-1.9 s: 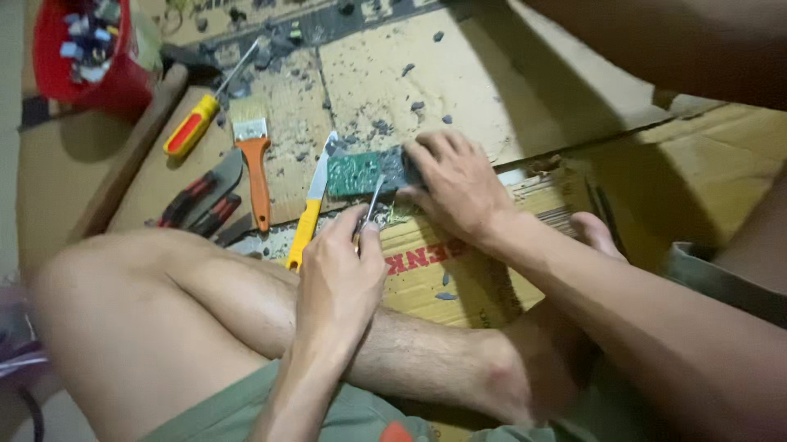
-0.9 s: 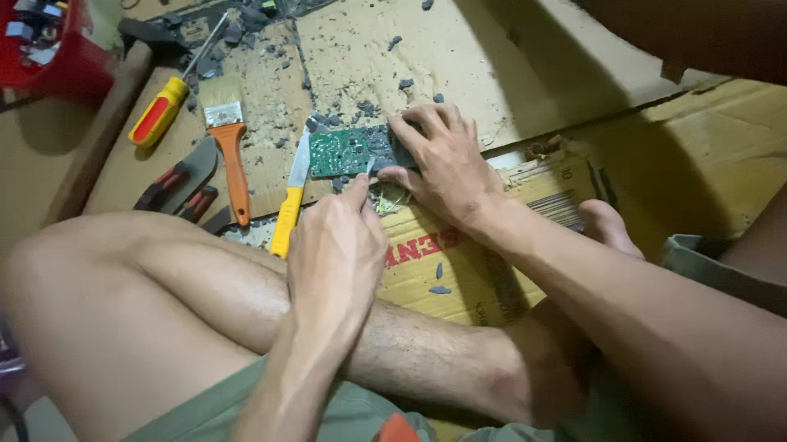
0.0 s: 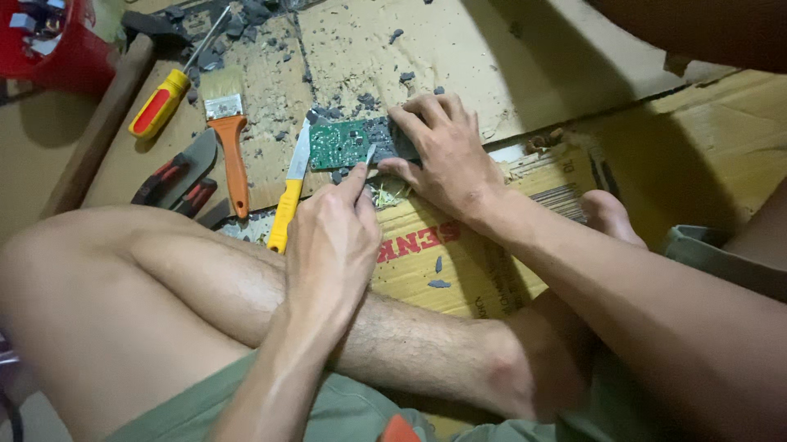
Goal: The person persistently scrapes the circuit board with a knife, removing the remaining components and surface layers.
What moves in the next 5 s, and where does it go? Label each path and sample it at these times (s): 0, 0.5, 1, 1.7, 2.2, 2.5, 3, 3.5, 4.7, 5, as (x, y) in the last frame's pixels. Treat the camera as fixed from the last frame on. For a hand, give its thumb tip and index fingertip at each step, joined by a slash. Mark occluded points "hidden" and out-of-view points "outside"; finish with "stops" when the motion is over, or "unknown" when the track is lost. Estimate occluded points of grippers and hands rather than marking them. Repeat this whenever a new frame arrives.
thin metal scraping tool: (369, 160) (371, 159) (376, 156) (351, 149) (370, 155) (369, 163) (376, 167) (371, 162) (369, 175) (375, 167)
left hand: (360, 191)/(366, 168) (361, 188)/(371, 165) (366, 198)/(373, 173) (348, 192)/(350, 168) (362, 196)/(370, 168) (356, 195)/(362, 175) (372, 199)/(375, 177) (361, 200)/(369, 180) (370, 201)/(372, 174) (371, 208)/(376, 183)

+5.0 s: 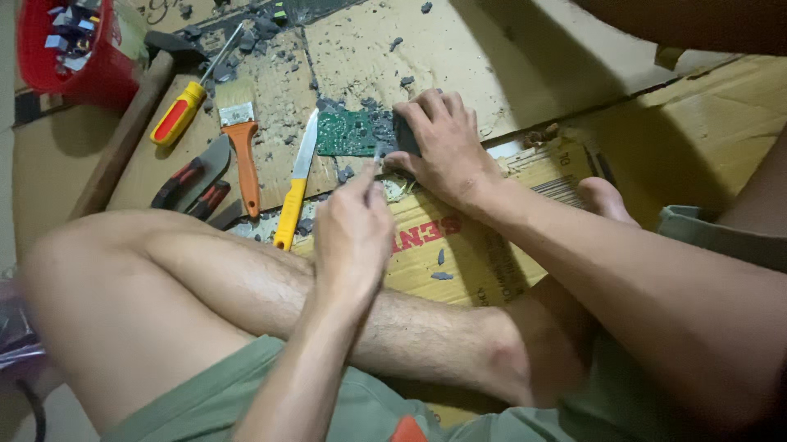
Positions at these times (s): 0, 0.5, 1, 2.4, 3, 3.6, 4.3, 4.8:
thin metal scraping tool: (375, 161) (369, 164) (372, 165) (379, 153) (374, 150) (379, 144) (376, 131) (377, 151)
left hand: (372, 198)/(376, 177) (366, 179)/(364, 166) (362, 190)/(363, 176) (377, 188)/(373, 160) (369, 173)/(372, 155) (372, 185)/(379, 160) (375, 170)/(376, 146) (373, 167)/(374, 151)

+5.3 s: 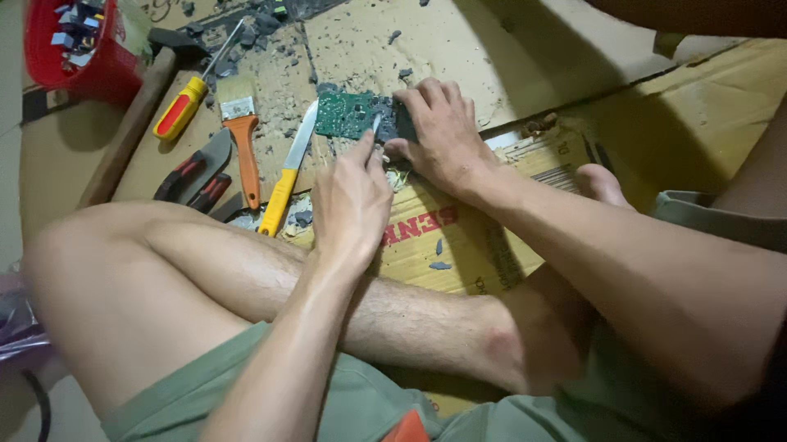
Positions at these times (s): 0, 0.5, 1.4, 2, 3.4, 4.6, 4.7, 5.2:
thin metal scraping tool: (375, 128) (375, 121) (379, 125) (382, 128) (387, 124) (383, 121) (382, 120) (391, 111)
green circuit board with gray coating: (363, 117) (361, 116) (391, 118) (366, 119) (368, 117) stops
left hand: (375, 156)/(368, 129) (369, 156)/(370, 146) (387, 112)/(392, 123) (376, 157)/(383, 140) (379, 161)/(393, 153) (380, 139)/(384, 127) (382, 161)/(388, 143) (389, 151)/(394, 130)
right hand: (385, 146)/(396, 93) (385, 142)/(399, 103) (396, 145)/(400, 104) (399, 149)/(409, 100) stops

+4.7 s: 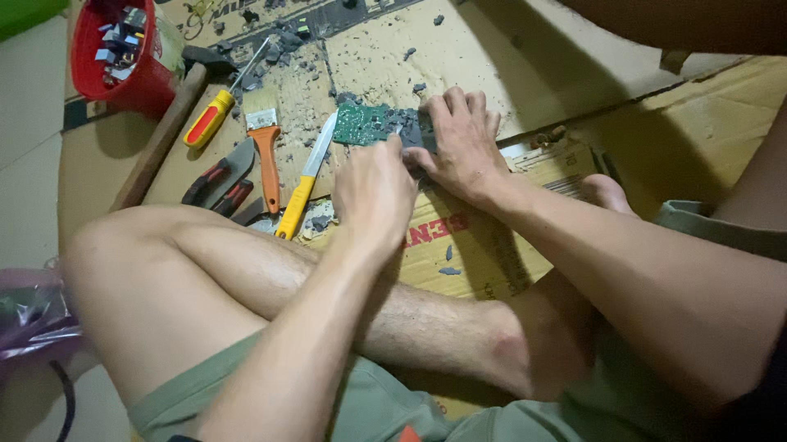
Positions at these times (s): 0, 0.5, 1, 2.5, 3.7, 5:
thin metal scraping tool: (397, 131) (406, 123) (401, 128) (409, 117) (395, 139) (405, 132)
green circuit board with gray coating: (382, 126) (384, 125) (385, 126) (409, 127) (382, 138) (384, 132)
left hand: (396, 170)/(403, 153) (404, 160)/(408, 141) (396, 152)/(396, 129) (411, 140)/(418, 131) (386, 168)/(389, 146) (418, 161)/(413, 165)

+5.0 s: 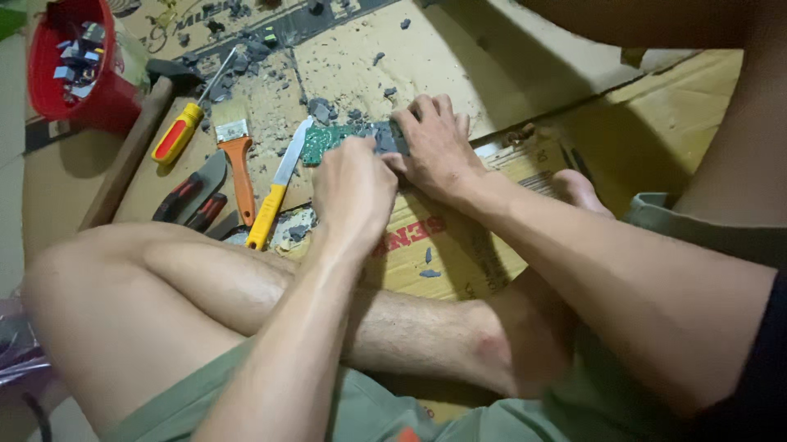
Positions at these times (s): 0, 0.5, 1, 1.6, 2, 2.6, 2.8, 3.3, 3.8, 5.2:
thin metal scraping tool: (373, 135) (369, 137) (365, 134) (376, 128) (365, 144) (339, 150) (345, 145) (342, 146) (339, 135) (342, 136)
green circuit board with gray coating: (354, 136) (352, 136) (354, 134) (377, 138) (352, 139) stops
left hand: (388, 164)/(384, 167) (369, 163)/(382, 153) (360, 161)/(371, 148) (376, 154)/(382, 138) (362, 163)/(364, 148) (340, 179)/(335, 155) (339, 166)/(342, 147) (336, 164)/(339, 148) (333, 153)/(334, 141) (336, 150)/(343, 146)
right hand: (388, 160)/(395, 123) (383, 160)/(392, 120) (381, 159)/(392, 119) (389, 158)/(393, 122) (376, 165)/(389, 119) (376, 164)/(391, 119) (374, 162)/(388, 120) (360, 167)/(370, 122) (359, 160)/(375, 115) (365, 165)/(382, 127)

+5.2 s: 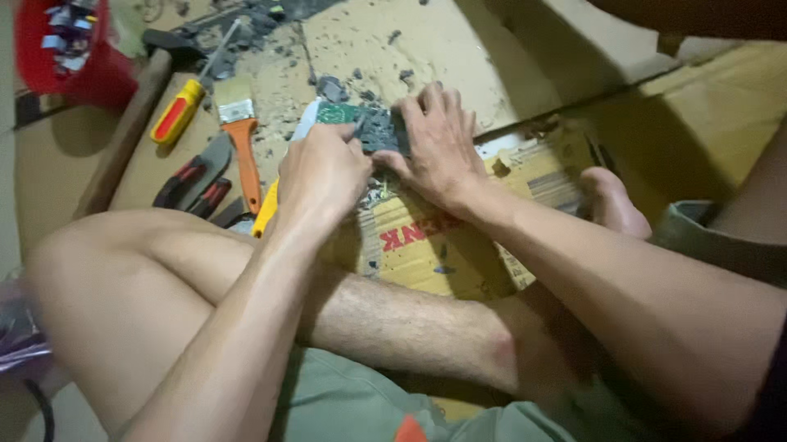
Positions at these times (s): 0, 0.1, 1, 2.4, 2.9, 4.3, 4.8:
left hand: (353, 142)/(358, 136) (344, 145)/(351, 143) (337, 148)/(357, 134) (354, 145)/(360, 134) (359, 154)/(358, 161) (365, 139)/(366, 127) (353, 141)/(354, 121)

